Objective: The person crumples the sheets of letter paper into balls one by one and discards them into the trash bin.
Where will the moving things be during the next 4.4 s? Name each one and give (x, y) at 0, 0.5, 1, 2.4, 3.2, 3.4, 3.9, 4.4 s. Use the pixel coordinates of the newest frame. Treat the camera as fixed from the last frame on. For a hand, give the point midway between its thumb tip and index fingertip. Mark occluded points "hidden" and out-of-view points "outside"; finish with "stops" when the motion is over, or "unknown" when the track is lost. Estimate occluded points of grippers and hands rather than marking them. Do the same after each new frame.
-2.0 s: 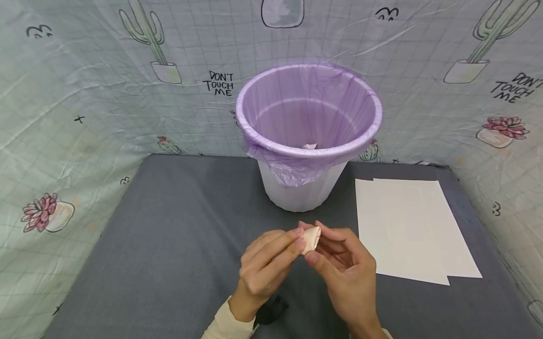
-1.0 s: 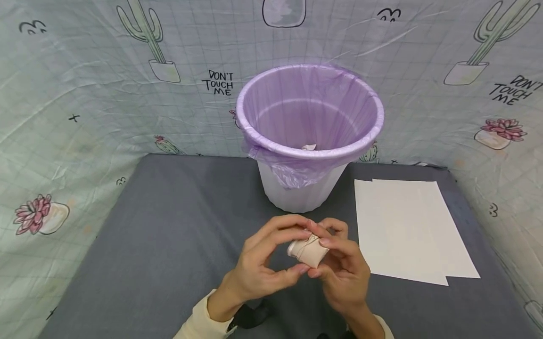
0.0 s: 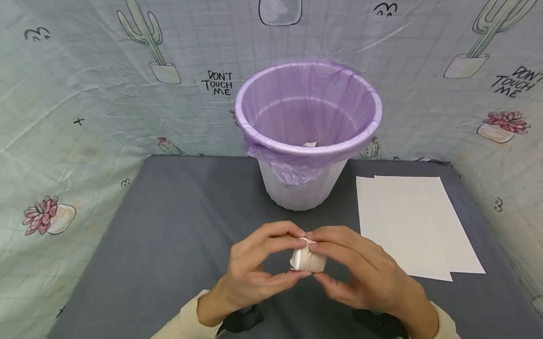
crumpled beige paper ball: (307, 257) (310, 253) (310, 224) (312, 229) (324, 211) (328, 208) (323, 211) (336, 226)
left hand: (304, 258) (308, 253) (308, 228) (315, 228) (325, 203) (320, 198) (322, 205) (329, 223)
right hand: (313, 263) (317, 257) (316, 230) (321, 234) (332, 211) (331, 206) (327, 214) (338, 234)

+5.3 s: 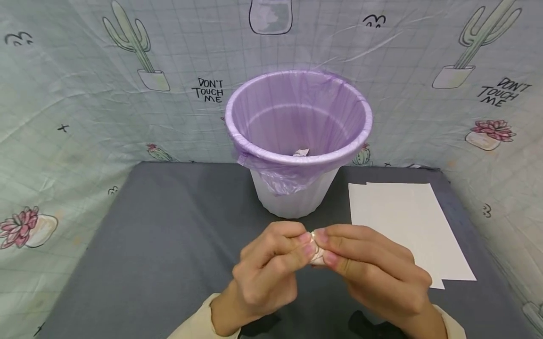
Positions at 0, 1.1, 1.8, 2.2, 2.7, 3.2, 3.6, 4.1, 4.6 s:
crumpled beige paper ball: (316, 250) (315, 233) (334, 214) (352, 201) (370, 181) (376, 165) (381, 151) (383, 140) (362, 117)
left hand: (306, 247) (299, 247) (287, 220) (245, 165) (249, 148) stops
right hand: (325, 268) (318, 239) (337, 220) (359, 202) (379, 180) (387, 164) (390, 150) (392, 138) (371, 111)

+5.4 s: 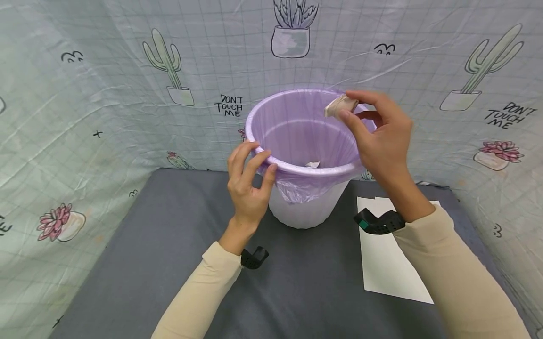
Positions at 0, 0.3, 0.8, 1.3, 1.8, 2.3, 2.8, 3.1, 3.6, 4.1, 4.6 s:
crumpled beige paper ball: (341, 106) (325, 139) hidden hidden hidden hidden hidden hidden hidden hidden hidden
letter paper sheet with ornate beige side: (397, 246) (397, 246) (397, 246) (397, 246) (397, 246) (397, 246) (397, 246) (397, 246) (401, 249) (412, 251) (394, 249)
left hand: (270, 159) (271, 159) (270, 159) (263, 175) (351, 259) (374, 279) (373, 280) (373, 280) (377, 285) (372, 268) (326, 246)
right hand: (344, 102) (337, 97) (339, 106) (376, 144) (409, 209) (434, 248) (443, 264) (439, 268) (435, 269) (464, 270) (447, 262)

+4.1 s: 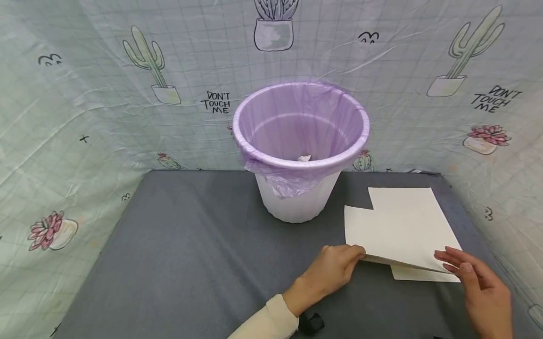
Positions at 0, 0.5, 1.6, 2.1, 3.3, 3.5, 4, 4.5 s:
letter paper sheet with ornate beige side: (396, 239) (378, 237) (331, 232) (321, 244) (314, 240) (309, 242) (303, 271) (298, 266)
left hand: (364, 258) (317, 239) (309, 260) (311, 263) (294, 230) (287, 223) (297, 231) (277, 227)
right hand: (454, 255) (438, 249) (362, 232) (348, 234) (339, 228) (330, 226) (311, 250) (321, 246)

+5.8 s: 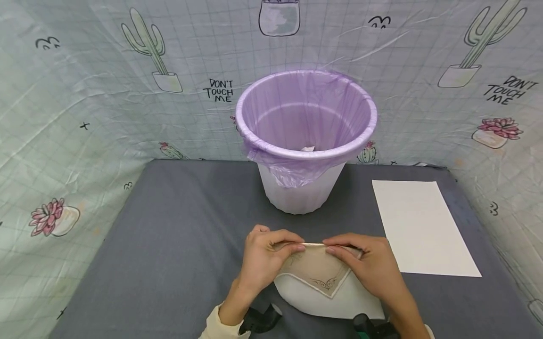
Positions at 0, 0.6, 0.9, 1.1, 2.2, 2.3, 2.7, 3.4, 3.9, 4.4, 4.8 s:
letter paper sheet with ornate beige side: (316, 274) (308, 243) (318, 239) (319, 237) (312, 258) (313, 265) (309, 269) (307, 250) (293, 231) (299, 231) (309, 249)
left hand: (302, 246) (289, 224) (290, 220) (284, 217) (297, 231) (300, 235) (294, 230) (266, 214) (272, 225) (284, 224) (289, 228)
right hand: (326, 248) (339, 231) (317, 244) (302, 252) (319, 239) (316, 244) (316, 246) (344, 228) (317, 245) (298, 243) (325, 229)

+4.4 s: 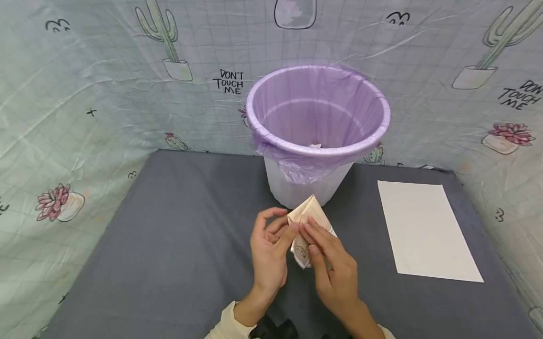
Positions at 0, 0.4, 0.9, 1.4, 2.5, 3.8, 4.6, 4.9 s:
letter paper sheet with ornate beige side: (308, 228) (317, 246) (325, 249) (317, 255) (303, 247) (312, 234) (296, 238) (309, 239)
left hand: (292, 220) (298, 224) (307, 225) (301, 227) (303, 222) (308, 235) (303, 233) (308, 233)
right hand: (307, 239) (334, 227) (344, 226) (337, 234) (316, 235) (321, 219) (313, 228) (309, 231)

